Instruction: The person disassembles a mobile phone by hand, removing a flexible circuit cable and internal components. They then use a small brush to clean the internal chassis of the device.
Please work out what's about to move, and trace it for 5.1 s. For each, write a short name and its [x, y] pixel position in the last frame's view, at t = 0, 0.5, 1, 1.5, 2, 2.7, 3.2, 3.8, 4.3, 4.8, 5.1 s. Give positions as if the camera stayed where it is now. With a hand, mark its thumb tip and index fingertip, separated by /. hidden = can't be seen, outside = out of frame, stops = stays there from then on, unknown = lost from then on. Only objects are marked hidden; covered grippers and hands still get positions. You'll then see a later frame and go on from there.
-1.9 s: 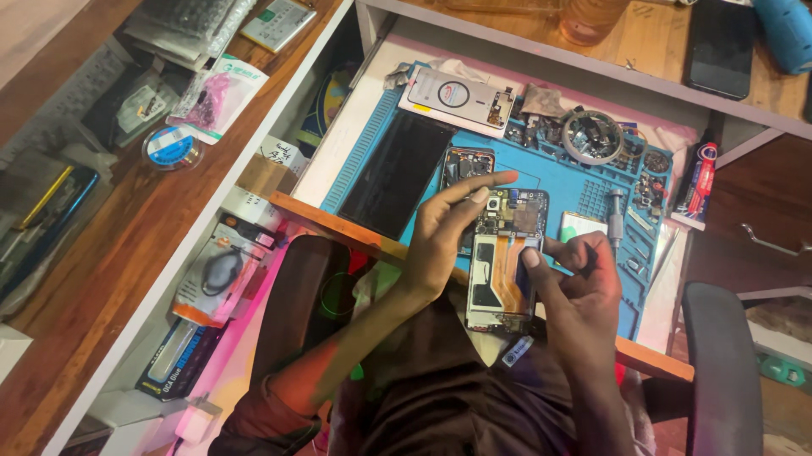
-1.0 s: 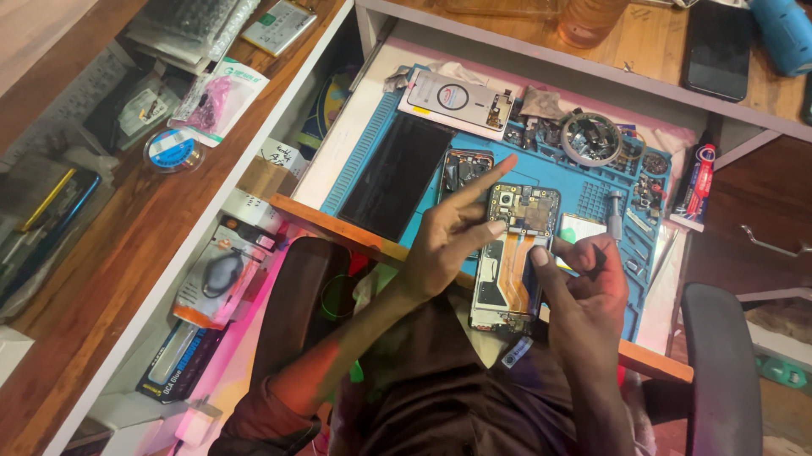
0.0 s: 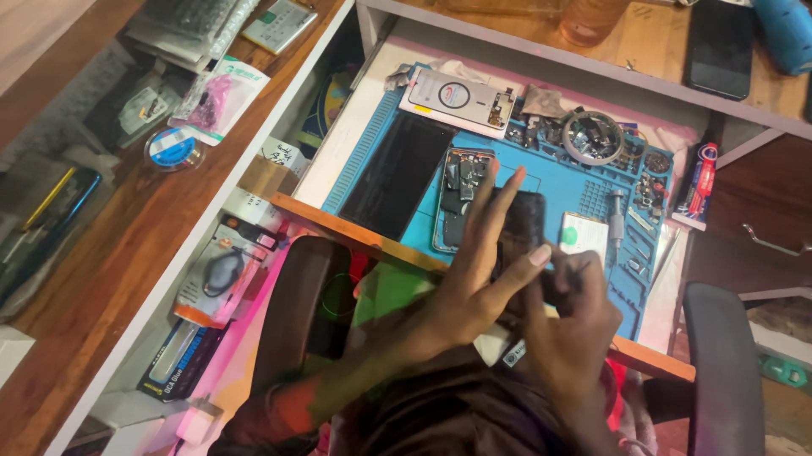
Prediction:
black phone chassis: [523, 253] [490, 262] [489, 273] stops
small dark cleaning tool: [566, 277] [531, 260] [522, 198] [513, 198] [516, 201] [500, 207] [490, 221] [489, 225] [474, 242] [484, 227] [482, 229]
left hand: [536, 253]/[510, 174] [462, 195]/[528, 171] [468, 199]/[539, 181] [468, 200]/[539, 186] [471, 200]/[542, 191] [467, 198]/[533, 195] [464, 195]/[534, 190] [462, 193]/[539, 192] [460, 195]/[531, 193] stops
right hand: [525, 264]/[554, 275] [541, 250]/[519, 251] [524, 217]/[535, 194] [518, 213]/[531, 190] [522, 215]/[535, 194] [507, 220]/[515, 198] [496, 236]/[504, 216] [497, 239]/[505, 218] [483, 251]/[486, 231] [491, 238]/[499, 220] [490, 239]/[497, 219]

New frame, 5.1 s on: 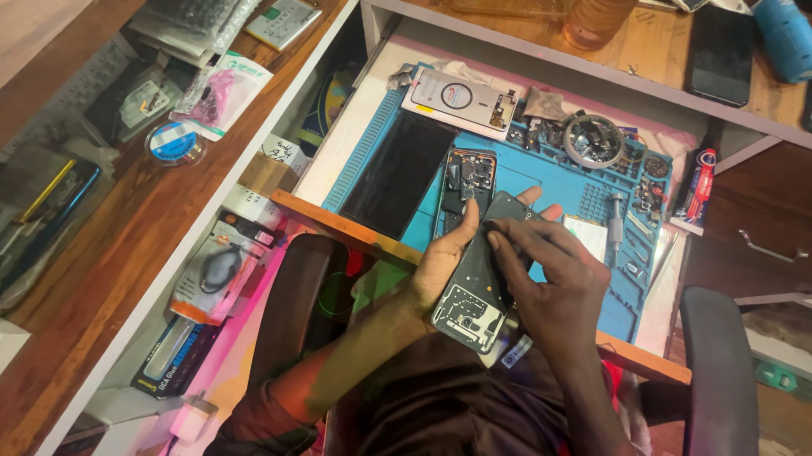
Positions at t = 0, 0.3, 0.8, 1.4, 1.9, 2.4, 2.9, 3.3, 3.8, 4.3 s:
small dark cleaning tool: [488, 228] [483, 234] [490, 228] [488, 236] [488, 236] [485, 239] [474, 249] [489, 232] [482, 237] [466, 256]
left hand: [464, 195]/[536, 196] [461, 197]/[533, 198] [468, 196]/[537, 197] [481, 205]/[539, 202] [480, 204]/[539, 200] [480, 203]/[539, 199] [478, 202]/[535, 199] [479, 203]/[535, 199] [477, 201]/[535, 198] [472, 202]/[528, 195]
right hand: [496, 238]/[504, 218] [494, 243]/[499, 225] [500, 240]/[506, 218] [497, 246]/[502, 227] [497, 246]/[502, 226] [494, 250]/[498, 231] [488, 256]/[489, 238] [493, 244]/[500, 226] [490, 249]/[493, 231] [479, 264]/[478, 243]

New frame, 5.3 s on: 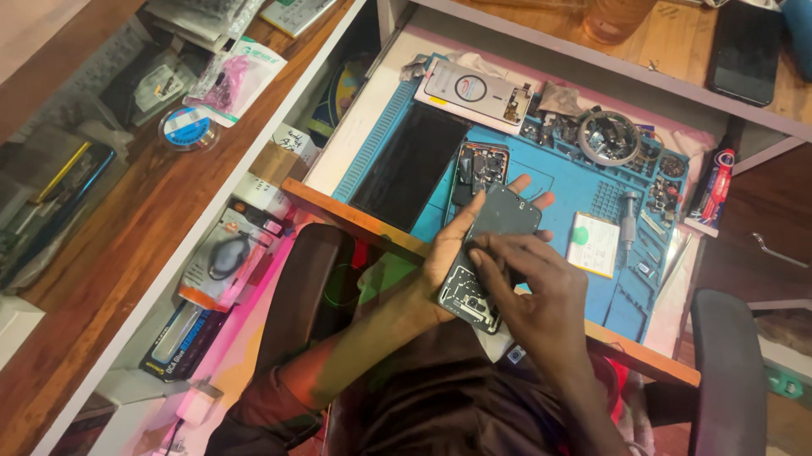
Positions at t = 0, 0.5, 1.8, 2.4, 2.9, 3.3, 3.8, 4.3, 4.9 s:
black phone chassis: [488, 257] [487, 254] [490, 247] [488, 246] [481, 237] [489, 238] [494, 236] stops
small dark cleaning tool: [471, 246] [457, 270] [470, 245] [460, 268] [437, 291] [464, 262] [471, 249] [480, 238] [473, 238]
left hand: [474, 191]/[528, 180] [470, 188]/[520, 177] [474, 187]/[516, 167] [472, 182]/[511, 157] [464, 180]/[504, 153] [469, 184]/[505, 158] [477, 188]/[521, 178] [477, 188]/[521, 187] [479, 187]/[527, 181]
right hand: [477, 261]/[479, 241] [466, 279]/[466, 260] [476, 261]/[480, 242] [469, 279]/[469, 260] [457, 294]/[455, 274] [471, 267]/[481, 252] [479, 258]/[486, 241] stops

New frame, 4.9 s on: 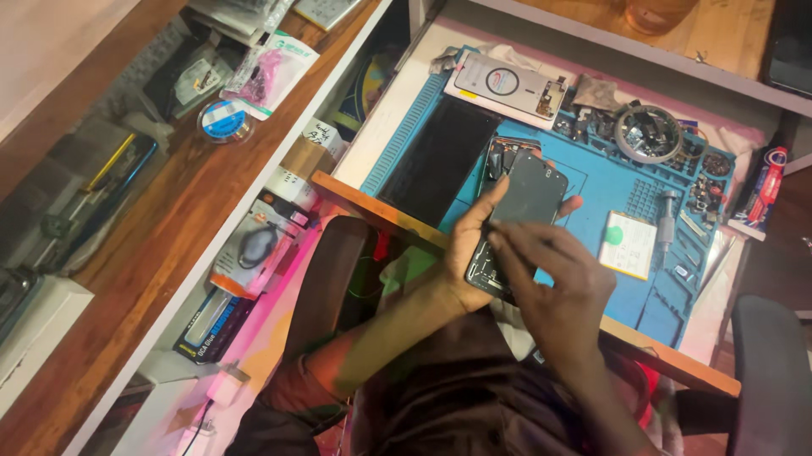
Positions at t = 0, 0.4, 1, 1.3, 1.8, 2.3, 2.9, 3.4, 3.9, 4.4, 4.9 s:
small dark cleaning tool: [490, 229] [514, 210] [495, 229] [465, 264] [475, 252] [482, 246] [471, 254] [494, 233] [504, 232] [502, 236] [491, 243]
left hand: [497, 178]/[547, 171] [501, 183]/[549, 183] [492, 178]/[542, 163] [489, 177]/[532, 155] [488, 179]/[525, 155] [490, 181]/[527, 159] [490, 177]/[529, 155] [494, 181]/[541, 166] [499, 185]/[543, 169] [501, 185]/[546, 172] [498, 185]/[538, 167]
right hand: [494, 246]/[500, 229] [513, 228]/[520, 208] [502, 244]/[508, 216] [479, 272]/[476, 247] [483, 263]/[486, 241] [491, 257]/[491, 236] [480, 266]/[480, 243] [502, 246]/[509, 226] [510, 243]/[516, 222] [507, 250]/[512, 227] [502, 255]/[506, 233]

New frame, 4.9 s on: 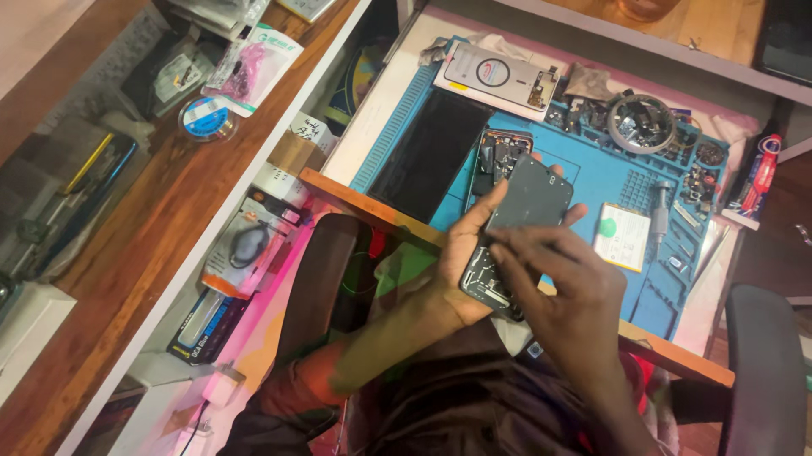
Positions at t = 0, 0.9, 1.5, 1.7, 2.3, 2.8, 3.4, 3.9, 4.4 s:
small dark cleaning tool: [490, 241] [483, 259] [489, 244] [462, 278] [485, 265] [485, 269] [600, 248] [549, 251] [503, 255]
left hand: [498, 180]/[540, 160] [499, 179]/[545, 159] [497, 180]/[541, 162] [493, 177]/[533, 161] [500, 181]/[540, 162] [504, 183]/[546, 167] [503, 179]/[552, 172] [491, 176]/[535, 168] [490, 176]/[540, 173]
right hand: [502, 253]/[505, 230] [497, 266]/[498, 243] [495, 261]/[498, 238] [476, 282]/[479, 260] [496, 271]/[496, 249] [496, 278]/[494, 255] [599, 256]/[583, 243] [736, 242]/[719, 242] [516, 268]/[513, 239]

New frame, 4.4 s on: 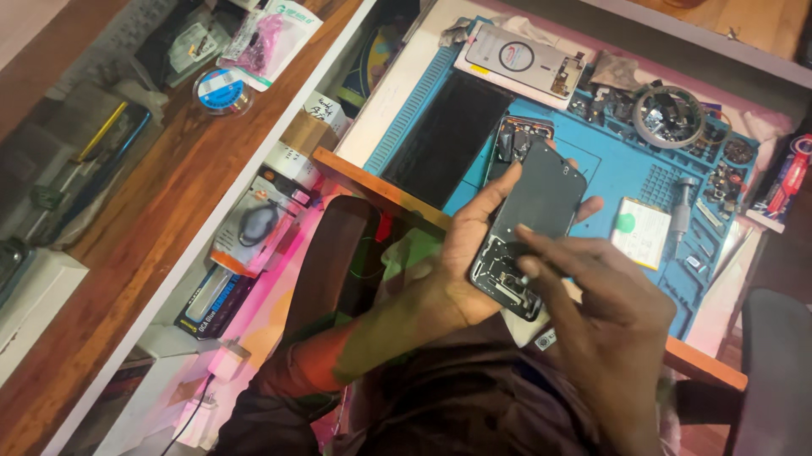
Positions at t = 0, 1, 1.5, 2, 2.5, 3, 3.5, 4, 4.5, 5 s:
black phone chassis: [529, 231] [532, 231] [533, 231] [535, 232] [538, 232] [544, 232] [581, 227] [575, 227] [573, 227] [567, 227]
small dark cleaning tool: [520, 251] [499, 260] [489, 275] [486, 286] [497, 283] [562, 257] [550, 253] [544, 249] [545, 246] [518, 266]
left hand: [511, 167]/[565, 167] [513, 169]/[563, 176] [517, 169]/[563, 172] [519, 171]/[567, 158] [522, 174]/[571, 166] [524, 159]/[593, 162] [567, 165]/[639, 194] [561, 162]/[634, 186] [559, 163]/[635, 185] [553, 167]/[619, 187]
right hand: [533, 266]/[532, 235] [506, 274]/[510, 251] [504, 285]/[504, 260] [502, 295]/[500, 268] [508, 293]/[507, 265] [573, 269]/[574, 237] [561, 270]/[567, 238] [555, 265]/[562, 236] [556, 263]/[563, 234] [533, 276]/[539, 249]

